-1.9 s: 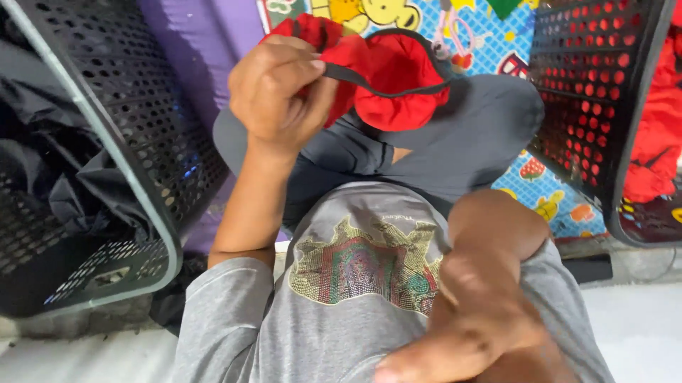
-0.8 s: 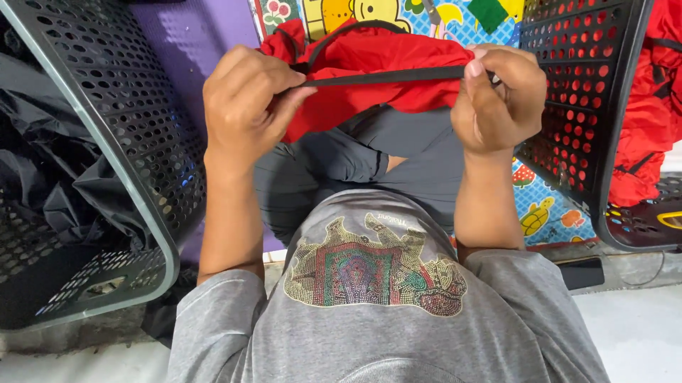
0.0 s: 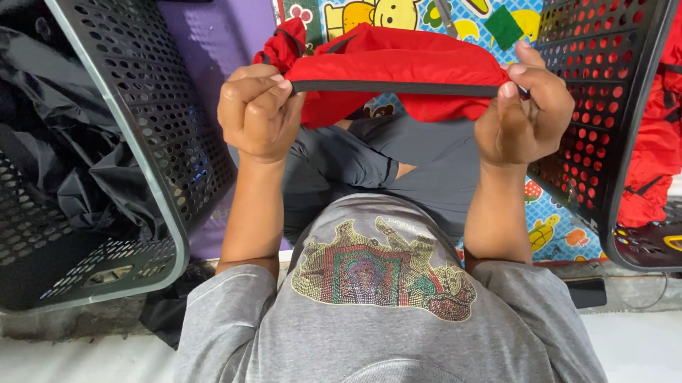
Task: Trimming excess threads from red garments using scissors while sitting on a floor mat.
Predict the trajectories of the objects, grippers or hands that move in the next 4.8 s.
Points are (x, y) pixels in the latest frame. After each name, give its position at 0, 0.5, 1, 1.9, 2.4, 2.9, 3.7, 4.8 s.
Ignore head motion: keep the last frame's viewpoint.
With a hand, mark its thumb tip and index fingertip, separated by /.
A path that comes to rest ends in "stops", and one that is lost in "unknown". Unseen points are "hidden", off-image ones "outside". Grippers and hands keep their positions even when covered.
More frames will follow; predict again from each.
red garment with black trim: (389, 70) (389, 73) (389, 108) (396, 101) (394, 90) (394, 90) (380, 55) (386, 86)
left hand: (297, 69)/(285, 88) (326, 68)/(316, 64) (332, 85)/(339, 82) (325, 86)/(339, 77) (329, 86)/(340, 74) (336, 77)/(337, 59) (365, 78)/(369, 79) (357, 67)/(363, 67)
right hand: (508, 80)/(496, 92) (489, 64)/(493, 87) (440, 79)/(438, 75) (472, 58)/(464, 71) (469, 64)/(467, 65) (474, 59)/(473, 59) (391, 86)/(391, 65) (421, 72)/(417, 67)

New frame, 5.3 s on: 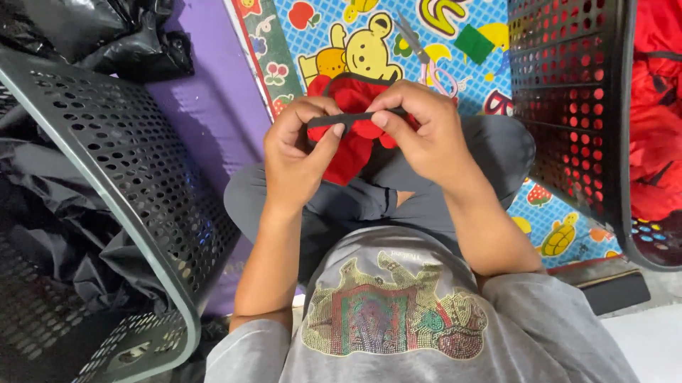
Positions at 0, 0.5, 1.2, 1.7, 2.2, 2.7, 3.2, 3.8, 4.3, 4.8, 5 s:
red garment with black trim: (350, 128) (358, 107) (345, 138) (344, 147) (346, 146) (342, 152) (341, 146) (337, 146) (340, 148) (340, 153) (342, 154)
left hand: (344, 128)/(328, 136) (351, 113)/(339, 118) (336, 126)/(327, 138) (338, 129)/(329, 127) (341, 134)/(331, 132) (336, 129)/(323, 127) (339, 133)/(327, 131) (337, 134)/(329, 135) (338, 133)/(337, 141) (336, 133)/(328, 135) (337, 133)/(328, 129)
right hand: (373, 116)/(369, 116) (377, 104)/(377, 104) (364, 118)/(360, 116) (356, 119)/(351, 114) (339, 121)/(337, 125) (355, 103)/(347, 109) (341, 115)/(339, 121) (348, 109)/(348, 119) (339, 125)/(342, 129) (344, 112)/(349, 122) (349, 96)/(349, 115)

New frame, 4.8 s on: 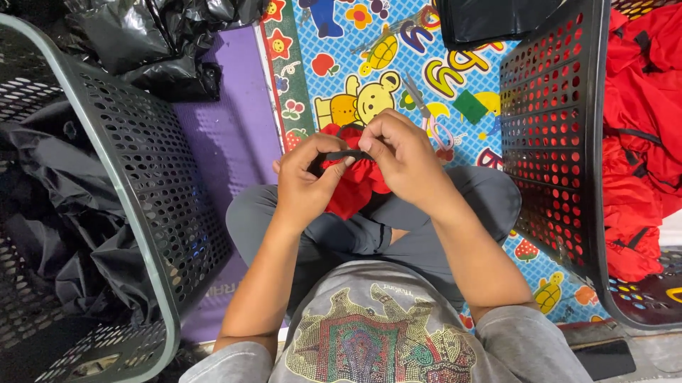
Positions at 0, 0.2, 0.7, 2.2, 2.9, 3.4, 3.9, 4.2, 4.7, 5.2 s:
red garment with black trim: (353, 176) (354, 177) (345, 164) (335, 157) (335, 161) (338, 156) (336, 161) (334, 160) (333, 161) (331, 154)
pink-handled scissors: (425, 112) (425, 112) (426, 109) (395, 169) (395, 167) (410, 163) (395, 170) (398, 170) (394, 175) (389, 173)
left hand: (350, 158)/(344, 158) (351, 158)/(344, 154) (326, 139)/(310, 134) (327, 145)/(308, 135) (327, 149)/(309, 138) (326, 147)/(309, 137) (326, 148)/(307, 138) (325, 148)/(306, 139) (323, 146)/(304, 137) (325, 149)/(307, 142)
right hand: (361, 140)/(364, 150) (367, 127)/(365, 143) (429, 143)/(438, 141) (408, 206)/(419, 181) (414, 200)/(424, 180) (422, 203)/(431, 184) (414, 203)/(423, 186) (416, 201)/(426, 186) (413, 214)/(419, 192) (409, 211)/(413, 191)

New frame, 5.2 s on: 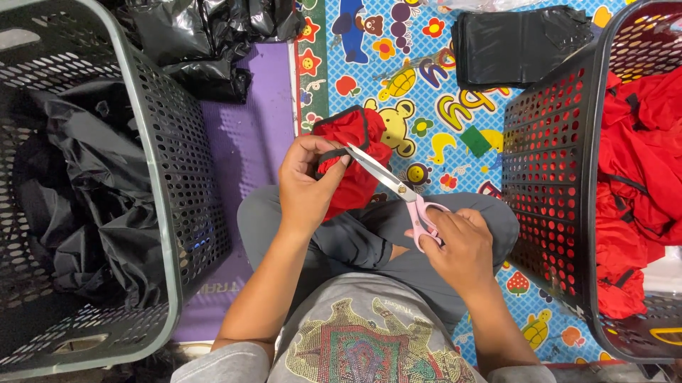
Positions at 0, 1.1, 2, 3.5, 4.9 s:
red garment with black trim: (354, 165) (364, 170) (361, 185) (376, 208) (359, 202)
pink-handled scissors: (404, 190) (405, 143) (415, 129) (437, 124) (402, 203)
left hand: (349, 160)/(334, 151) (364, 177)/(357, 175) (363, 166)/(357, 160) (355, 168)/(351, 150) (343, 163)/(331, 153)
right hand: (418, 228)/(425, 210) (368, 185)/(385, 161) (369, 182)/(387, 169) (388, 157)/(404, 152) (424, 244)/(420, 224)

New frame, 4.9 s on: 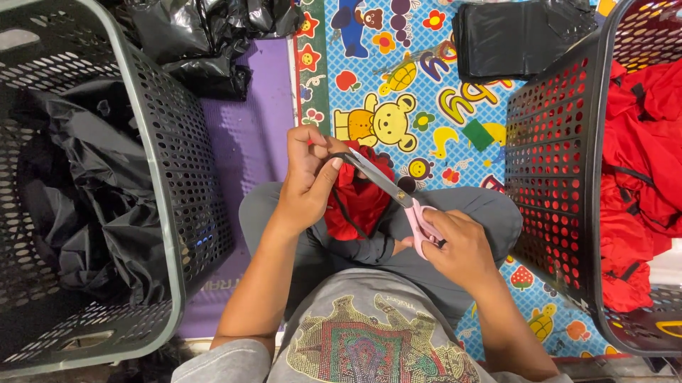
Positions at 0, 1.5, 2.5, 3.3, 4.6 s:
red garment with black trim: (357, 197) (353, 208) (349, 204) (367, 199) (308, 165)
pink-handled scissors: (402, 197) (394, 197) (416, 190) (422, 137) (396, 200)
left hand: (340, 158)/(327, 147) (338, 161)/(322, 146) (338, 168)/(322, 153) (371, 188)/(366, 167) (332, 160)/(347, 165)
right hand: (424, 238)/(420, 217) (410, 235)/(412, 217) (405, 235)/(420, 217) (372, 180)/(395, 166) (403, 246)/(410, 232)

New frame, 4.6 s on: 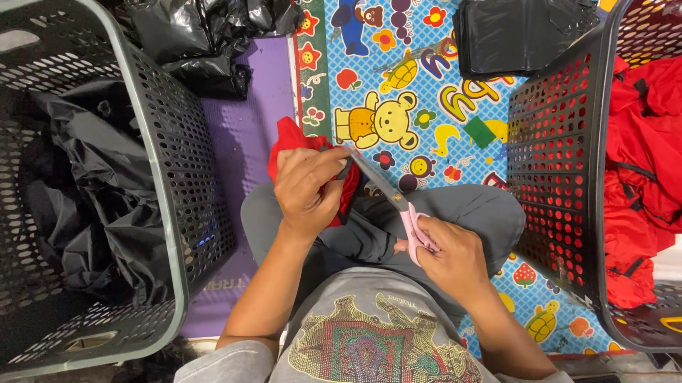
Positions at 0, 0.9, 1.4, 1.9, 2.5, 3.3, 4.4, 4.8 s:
red garment with black trim: (311, 165) (363, 195) (350, 163) (390, 206) (381, 176) (377, 179) (373, 177) (369, 171)
pink-handled scissors: (399, 199) (433, 167) (427, 139) (429, 134) (436, 166) (414, 199) (425, 202) (420, 203)
left hand: (335, 160)/(350, 164) (345, 163)/(341, 155) (375, 185)/(383, 193) (381, 194)/(385, 166) (361, 172)/(358, 161) (351, 167)/(342, 168) stops
right hand: (406, 245)/(413, 232) (404, 219)/(412, 206) (380, 189)/(393, 177) (384, 187)/(400, 172) (412, 220)/(428, 201) (439, 238)/(438, 220) (449, 237)/(451, 220) (443, 238)/(442, 221)

